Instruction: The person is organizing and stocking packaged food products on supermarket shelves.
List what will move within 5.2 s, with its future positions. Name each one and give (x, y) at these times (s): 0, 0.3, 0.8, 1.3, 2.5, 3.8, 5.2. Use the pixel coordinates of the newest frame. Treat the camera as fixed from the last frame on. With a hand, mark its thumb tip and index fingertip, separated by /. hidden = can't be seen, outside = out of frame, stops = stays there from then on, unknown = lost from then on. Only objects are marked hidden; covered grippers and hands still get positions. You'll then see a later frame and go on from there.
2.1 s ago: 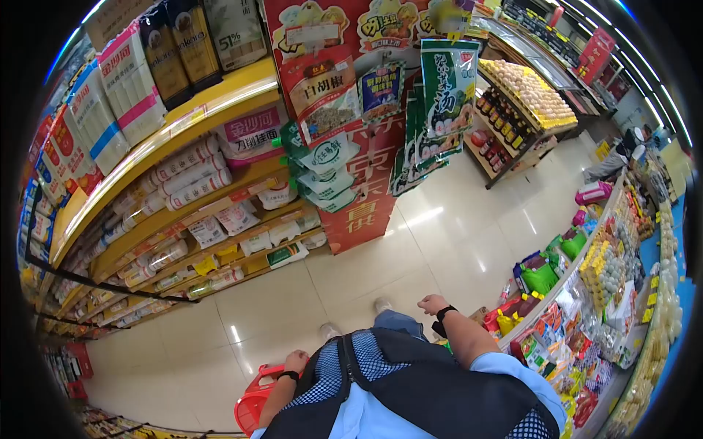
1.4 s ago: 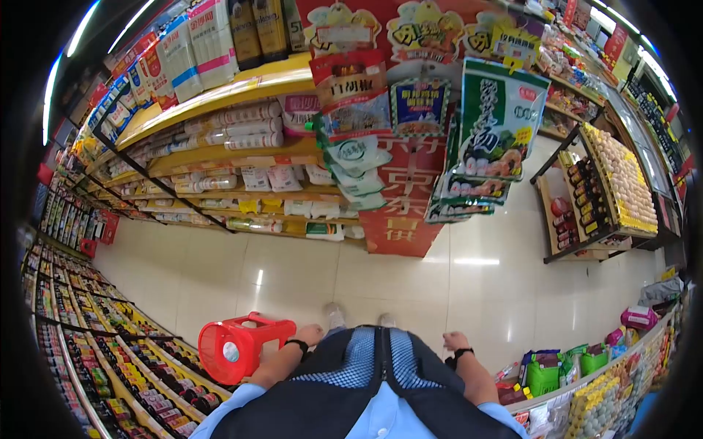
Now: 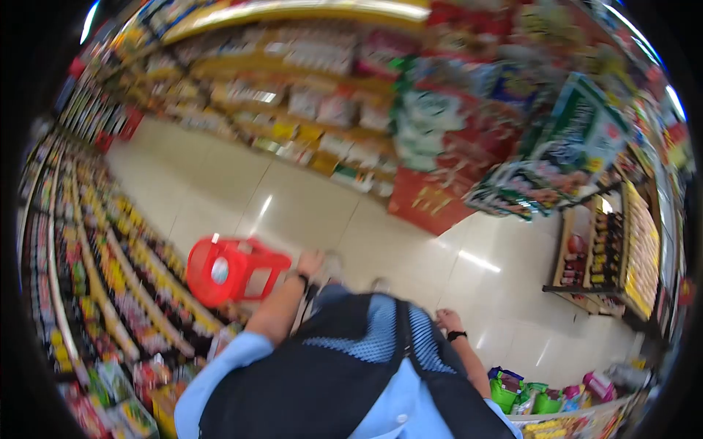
left hand: (323, 253)/(321, 256) (312, 204)/(317, 205) (322, 203)/(328, 206) (311, 263)/(312, 266) (284, 287)/(286, 289) (242, 283)/(248, 289) (163, 208)/(166, 214)
right hand: (437, 311)/(436, 314) (434, 310)/(433, 312) (435, 312)/(434, 315) (421, 315)/(422, 317) (404, 172)/(432, 138) (272, 161)/(276, 162) (206, 139)/(210, 139)

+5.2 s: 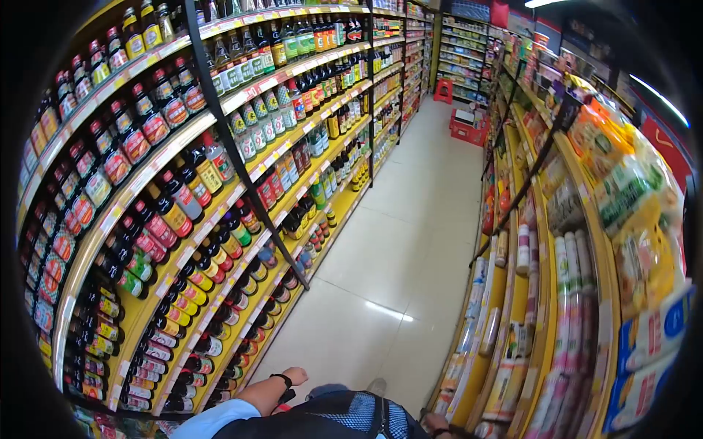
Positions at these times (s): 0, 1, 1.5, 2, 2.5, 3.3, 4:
left hand: (308, 377)/(304, 377) (426, 197)/(423, 198) (424, 171)/(419, 172) (445, 142)/(443, 143) (456, 133)/(454, 135) (493, 116)/(494, 118) (497, 109)/(498, 111)
right hand: (425, 416)/(427, 415) (470, 284)/(467, 290) (501, 190)/(498, 195) (484, 198)/(481, 204) (487, 173)/(487, 179) (502, 131)/(503, 133) (533, 85)/(538, 82)

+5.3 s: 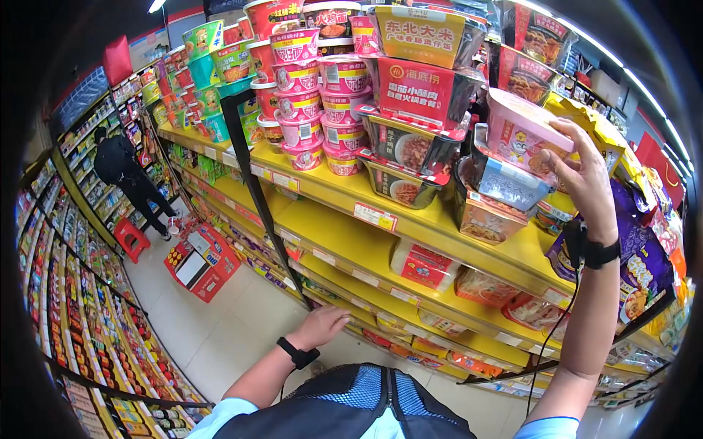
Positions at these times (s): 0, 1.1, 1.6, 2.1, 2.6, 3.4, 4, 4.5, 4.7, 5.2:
pink meal tub: (525, 130) (523, 133) (523, 133) (523, 133) (520, 131) (579, 235) (574, 240) (589, 244) (568, 239) (565, 236)
light blue meal box: (507, 176) (507, 176) (507, 176) (507, 176) (507, 176) (515, 168) (525, 167) (545, 171) stops
purple noodle bag: (577, 244) (600, 239) (602, 237) (621, 230) (621, 230) (621, 230) (621, 230) (621, 230) (612, 235) (616, 245)
left hand: (346, 321)/(348, 313) (352, 329)/(355, 322) (356, 327)/(360, 321) (434, 250)/(447, 233) (489, 184)/(501, 155) (488, 182)/(504, 156) (500, 174)/(514, 157) (552, 282)/(578, 254) (549, 278)/(568, 251) (577, 275)/(593, 235)
right hand: (544, 154)/(553, 126) (560, 253)/(567, 221) (566, 250)/(585, 212) (591, 246)/(617, 207) (541, 158)/(547, 121) (591, 279)/(606, 247) (572, 278)/(582, 252) (625, 253)/(648, 233) (630, 248)/(642, 238) (650, 247)/(651, 239)

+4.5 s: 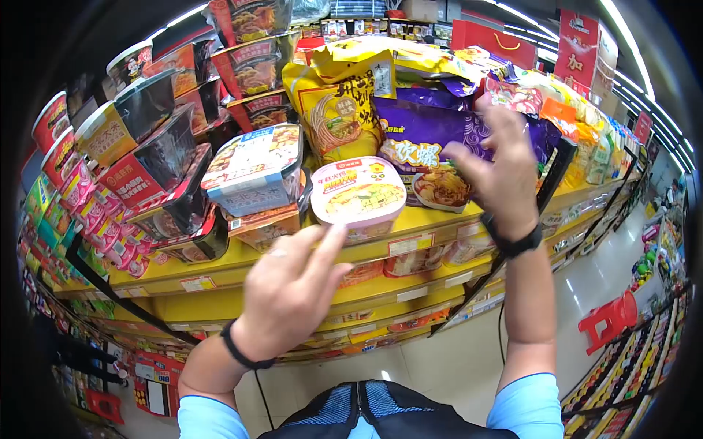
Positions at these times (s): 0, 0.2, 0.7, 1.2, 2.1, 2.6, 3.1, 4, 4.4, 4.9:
pink meal tub: (357, 195) (359, 193) (357, 192) (357, 197) (357, 197) (357, 197) (356, 194) (428, 183) (434, 196) (434, 196)
light blue meal box: (256, 168) (256, 168) (256, 168) (256, 168) (256, 168) (256, 168) (256, 168) (263, 166) (328, 159) (445, 153)
purple noodle bag: (426, 151) (429, 145) (438, 154) (515, 200) (459, 14) (440, 41) stops
left hand: (337, 265)/(337, 222) (359, 247)/(359, 208) (379, 230)/(365, 178) (515, 223)/(516, 179) outside (426, 31)/(411, 21) (367, 232)/(349, 205) (242, 206)/(226, 165) (293, 200)/(302, 175) (433, 182)/(410, 140)
right hand: (446, 158)/(466, 116) (463, 143)/(475, 123) (486, 126)/(485, 116) (556, 127)/(554, 110) (492, 39)/(494, 9) (477, 59)/(466, 29) (401, 225)/(391, 175) (465, 211)/(464, 179) (358, 216)/(385, 126) (464, 187)/(487, 139)

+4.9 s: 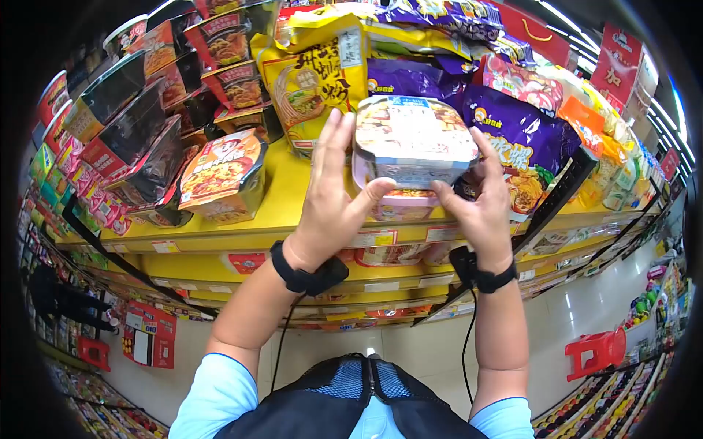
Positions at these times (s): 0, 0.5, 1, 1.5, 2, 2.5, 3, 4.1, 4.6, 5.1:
light blue meal box: (413, 139) (402, 142) (403, 165) stops
orange meal box: (224, 175) (224, 175) (215, 179) (230, 115) (423, 98) (425, 90) (413, 105) stops
yellow-sleeved rice box: (104, 99) (104, 99) (104, 99) (104, 99) (104, 99) (104, 99) (104, 99) outside (451, 29) (445, 31)
left hand: (385, 174)/(359, 121) (388, 187)/(337, 131) (203, 216)/(182, 184) (191, 188)/(178, 166) (400, 126)/(332, 58) (406, 137)/(334, 79) (112, 201)/(70, 174) (307, 11)/outside (403, 53)/outside (78, 153)/(55, 141)
right hand: (432, 185)/(473, 129) (429, 191)/(471, 142) (237, 215)/(248, 147) (283, 167)/(295, 84) (447, 130)/(492, 66) (441, 131)/(489, 73) (310, 257)/(346, 172) outside (464, 61)/(494, 4) (268, 234)/(267, 131)

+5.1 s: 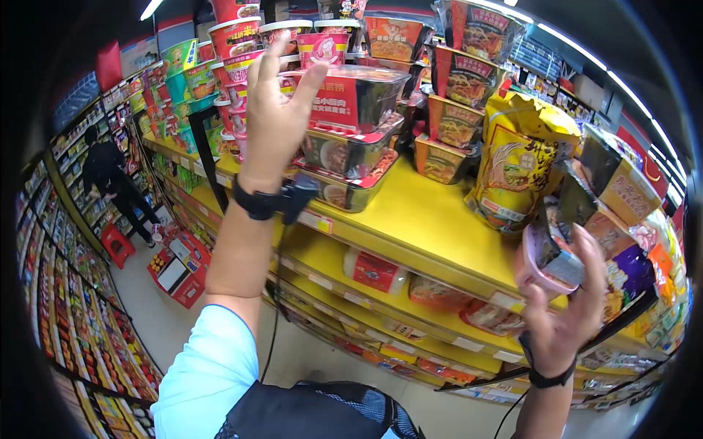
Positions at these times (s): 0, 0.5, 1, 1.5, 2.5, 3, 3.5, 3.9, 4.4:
red-sleeved hot pot box: (346, 97) (353, 90) (478, 223) (475, 224) (452, 242) stops
black rice box with red rim: (346, 148) (346, 148) (346, 148) (346, 148) (480, 186) (475, 199) stops
dark rice box with red-lettered lid: (346, 189) (346, 189) (346, 189) (346, 189) (346, 189) (346, 189) (335, 103) (514, 153) (515, 152)
left hand: (336, 74)/(296, 37) (317, 95)/(309, 69) (442, 237)/(443, 204) (449, 250)/(446, 207) (449, 204)/(452, 155) (345, 182)/(312, 143) (306, 152)/(291, 117) (474, 153)/(468, 90) (488, 176)/(441, 87)
right hand: (541, 273)/(588, 221) (358, 98)/(397, 72) (483, 246)/(511, 226) (480, 259)/(511, 235) (488, 206)/(549, 175) (415, 272)/(461, 236) (327, 162)/(360, 111) (521, 172)/(577, 144) (521, 193)/(551, 173)

